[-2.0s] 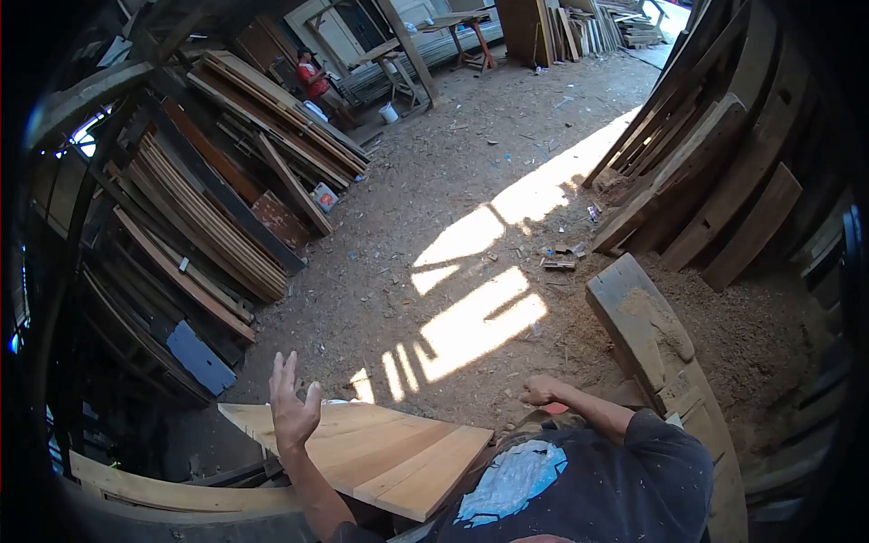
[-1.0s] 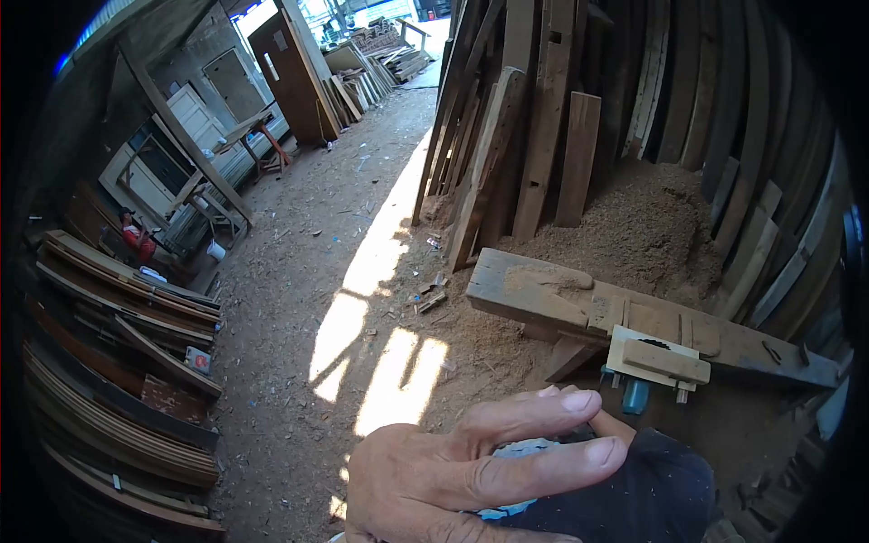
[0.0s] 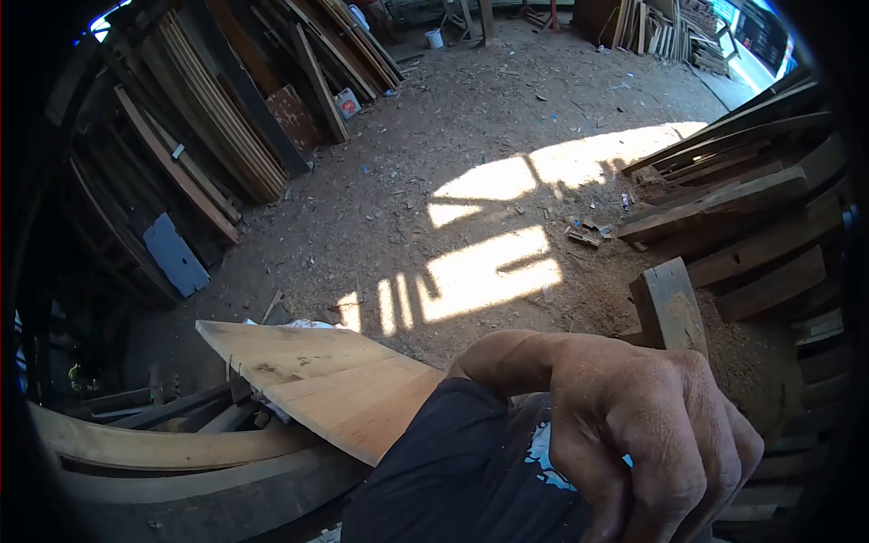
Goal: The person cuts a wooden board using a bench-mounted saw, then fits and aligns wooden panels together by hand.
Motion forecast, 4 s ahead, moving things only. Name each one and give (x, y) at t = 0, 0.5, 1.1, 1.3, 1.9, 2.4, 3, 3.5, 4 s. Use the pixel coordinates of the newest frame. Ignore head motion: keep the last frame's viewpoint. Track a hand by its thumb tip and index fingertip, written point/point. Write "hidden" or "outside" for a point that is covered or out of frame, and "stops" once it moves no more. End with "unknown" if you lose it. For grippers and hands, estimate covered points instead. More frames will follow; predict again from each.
large glued wooden panel: (350, 390) (350, 390) (357, 402) (349, 396) (319, 371) (315, 371) (284, 370) (270, 350) (258, 316)
left hand: (538, 511)/outside (620, 293)/(603, 241) (326, 418)/(288, 420) (315, 415)/(282, 415) (297, 396)/(282, 411) (301, 398)/(290, 422) (273, 382)/(265, 397) (249, 356)/(245, 375) (235, 317)/(246, 341)
right hand: (593, 390)/(593, 395) (604, 364)/(606, 369) (534, 304)/(537, 309) (514, 292)/(516, 295) (464, 230)/(466, 231) (371, 256)/(374, 257) (304, 291)/(304, 292) (221, 311)/(214, 321) (243, 282)/(243, 302)

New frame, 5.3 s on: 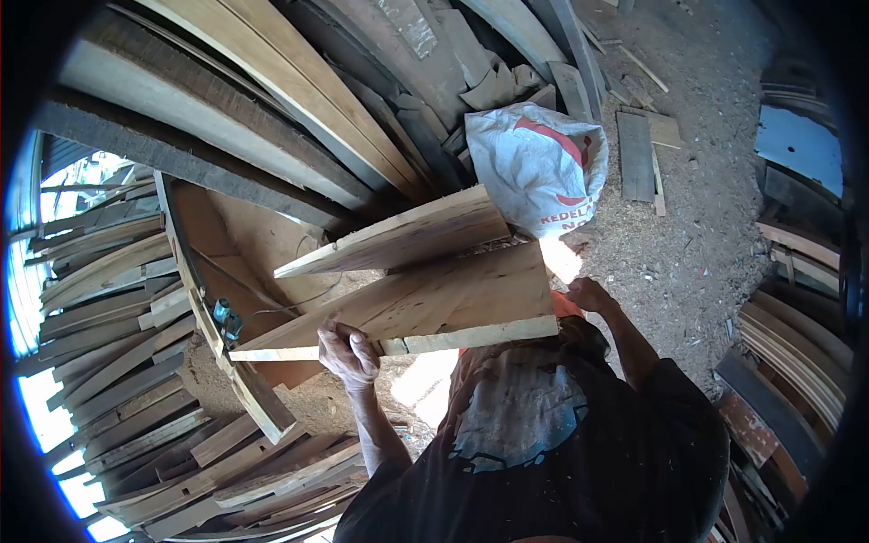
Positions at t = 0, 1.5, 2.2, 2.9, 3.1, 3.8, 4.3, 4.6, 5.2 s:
large glued wooden panel: (428, 305) (428, 333) (422, 337) (419, 336) (416, 319) (342, 298) (353, 279) (350, 276) (338, 282)
left hand: (355, 330)/(339, 311) (376, 381)/(363, 361) (375, 378)/(362, 363) (370, 379)/(359, 362) (348, 344)/(339, 326) (316, 246)/(275, 235) (311, 277)/(292, 275) (299, 276)/(293, 270) (295, 276)/(256, 283)
right hand: (566, 296)/(571, 294) (545, 282)/(552, 291) (542, 280)/(541, 285) (543, 277)/(542, 284) (553, 251)/(550, 257) (514, 180)/(502, 170) (518, 180)/(508, 170) stops

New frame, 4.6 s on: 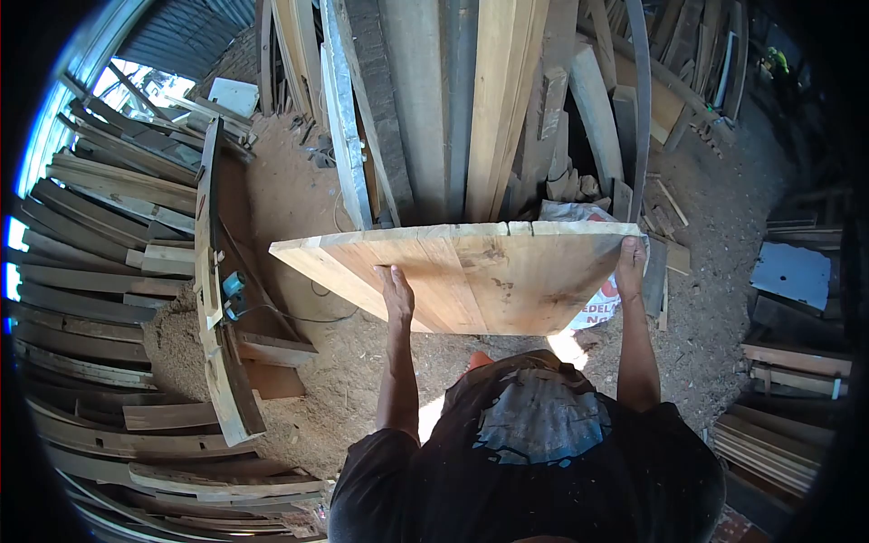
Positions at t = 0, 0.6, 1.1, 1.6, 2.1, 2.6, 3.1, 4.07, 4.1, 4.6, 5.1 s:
large glued wooden panel: (462, 278) (453, 278) (442, 280) (441, 278) (441, 275) (443, 277) (423, 286) (436, 280) (437, 281) (448, 278) (460, 279)
left hand: (396, 265)/(377, 262) (396, 262)/(346, 252) (429, 299)/(396, 278) (440, 397)/(440, 396) (422, 381)/(424, 384) (424, 381)/(412, 376) (313, 263)/(304, 235) (312, 258)/(312, 242) (313, 258)/(311, 243) (317, 262)/(309, 243) (320, 262)/(312, 234)
right hand: (629, 236)/(616, 231) (631, 237)/(618, 231) (636, 240)/(628, 233) (634, 236)/(627, 231) (636, 234)/(631, 229) (638, 236)/(633, 227) (638, 234)/(633, 227) (634, 239)/(624, 235) (633, 239)/(622, 234) stops

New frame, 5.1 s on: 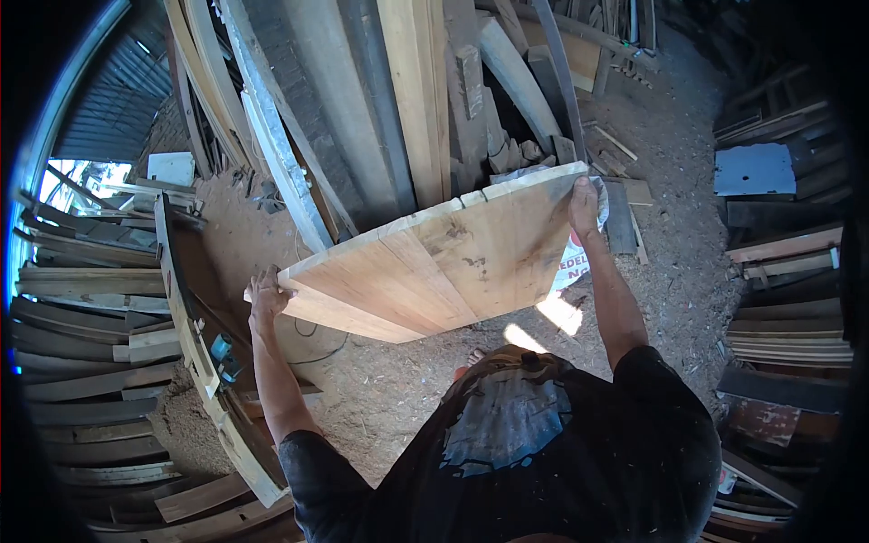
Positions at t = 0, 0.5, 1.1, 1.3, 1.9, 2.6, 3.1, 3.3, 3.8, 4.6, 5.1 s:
large glued wooden panel: (432, 266) (460, 263) (459, 265) (458, 268) (452, 269) (409, 293) (342, 300) (331, 300) (335, 300) (334, 323) (346, 358)
left hand: (295, 294)/(280, 270) (412, 244)/(392, 223) (404, 247)/(385, 228) (416, 237)/(388, 225) (413, 241)/(388, 223) (418, 246)/(388, 221) (280, 299)/(237, 277) (282, 299)/(242, 279) (280, 297)/(269, 279) (281, 340)/(271, 326) (298, 406)/(294, 391)
right hand: (582, 178)/(566, 177) (567, 292)/(567, 296) (582, 378)/(584, 372) (572, 372)/(575, 369) (578, 380)/(580, 372) (493, 269)/(489, 262) (357, 213)/(373, 202) (355, 214)/(370, 205) (360, 215)/(374, 206) (381, 317)/(384, 279) (399, 401)/(395, 362)

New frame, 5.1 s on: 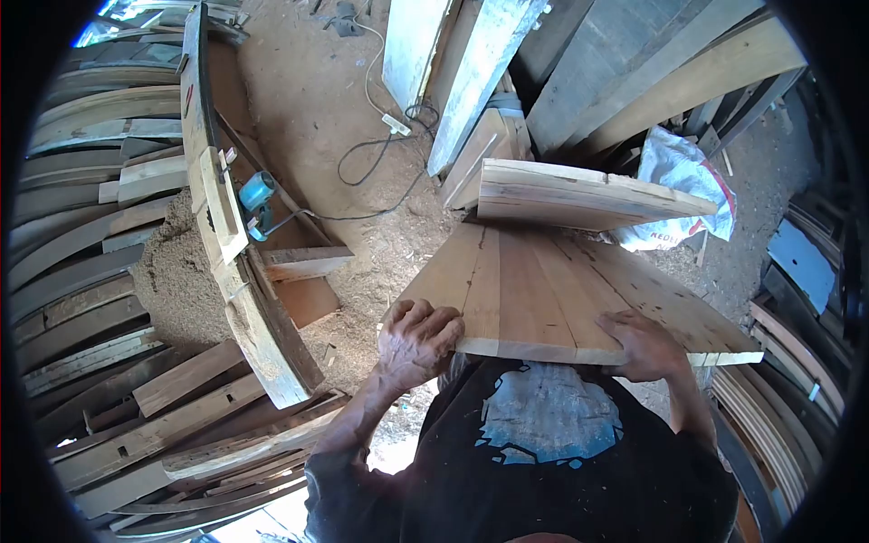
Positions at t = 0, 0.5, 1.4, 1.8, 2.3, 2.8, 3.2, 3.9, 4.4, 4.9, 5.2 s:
large glued wooden panel: (557, 299) (561, 299) (570, 309) (583, 325) (613, 343) (619, 398) (633, 393) (652, 391) (646, 388) (612, 364) (615, 366)
smaller wooden panel with gray streak: (577, 198) (577, 198) (577, 198) (577, 198) (577, 198) (577, 198) (577, 198) (596, 198) (562, 176) (565, 178) (564, 221)
left hand: (451, 346)/(459, 326) (449, 347)/(459, 332) (449, 348)/(457, 339) (456, 356)/(463, 343) (466, 371)/(470, 363) (462, 420)/(464, 404) (620, 511)/(639, 483) (667, 263)/(688, 229) (605, 191)/(605, 164) (610, 192)/(613, 166) (598, 268)/(611, 245)
right hand: (605, 371)/(605, 319) (613, 371)/(602, 320) (603, 380)/(601, 328) (602, 381)/(602, 341) (626, 456)/(630, 434) (637, 425)/(636, 419) (617, 420)/(626, 416) (624, 430)/(638, 425) (621, 428)/(633, 423) (592, 433)/(597, 432) (593, 433)/(597, 431)

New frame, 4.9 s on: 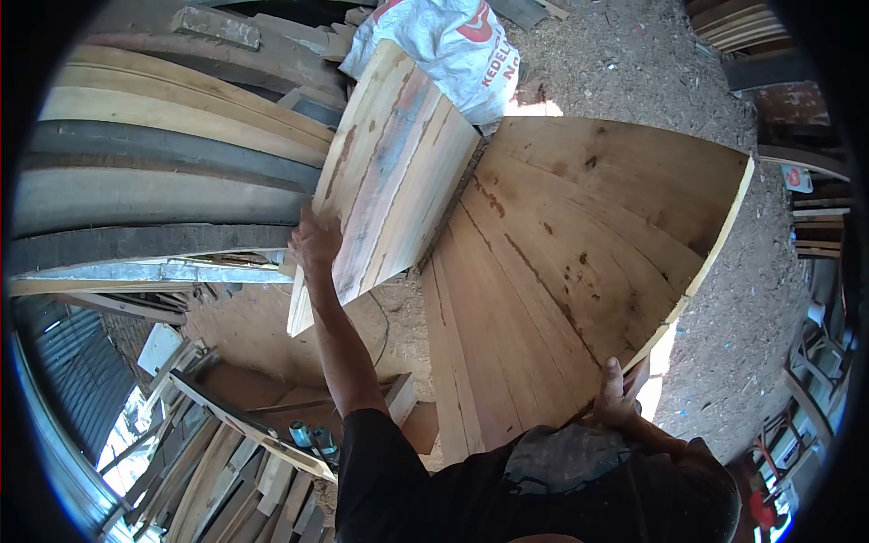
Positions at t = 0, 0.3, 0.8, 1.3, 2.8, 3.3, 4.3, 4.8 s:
large glued wooden panel: (563, 271) (568, 269) (581, 285) (581, 284) (565, 299) (565, 301) (595, 279) (587, 280)
smaller wooden panel with gray streak: (384, 183) (426, 202) (513, 248) (531, 243) (532, 245) (538, 249) (526, 241) (525, 246)
left hand: (337, 218)/(311, 206) (405, 271)/(395, 233) (489, 289)/(477, 259) (483, 252)/(475, 241) (464, 279)/(451, 277) (453, 301)/(429, 306) (544, 228)/(534, 204) (528, 266)/(520, 240)
right hand: (619, 361)/(636, 339) (619, 360)/(636, 338) (630, 362)/(648, 341) (633, 364)/(656, 346) (637, 357)/(659, 336) (636, 358)/(656, 338) (651, 367)/(643, 360) (644, 364)/(636, 357)

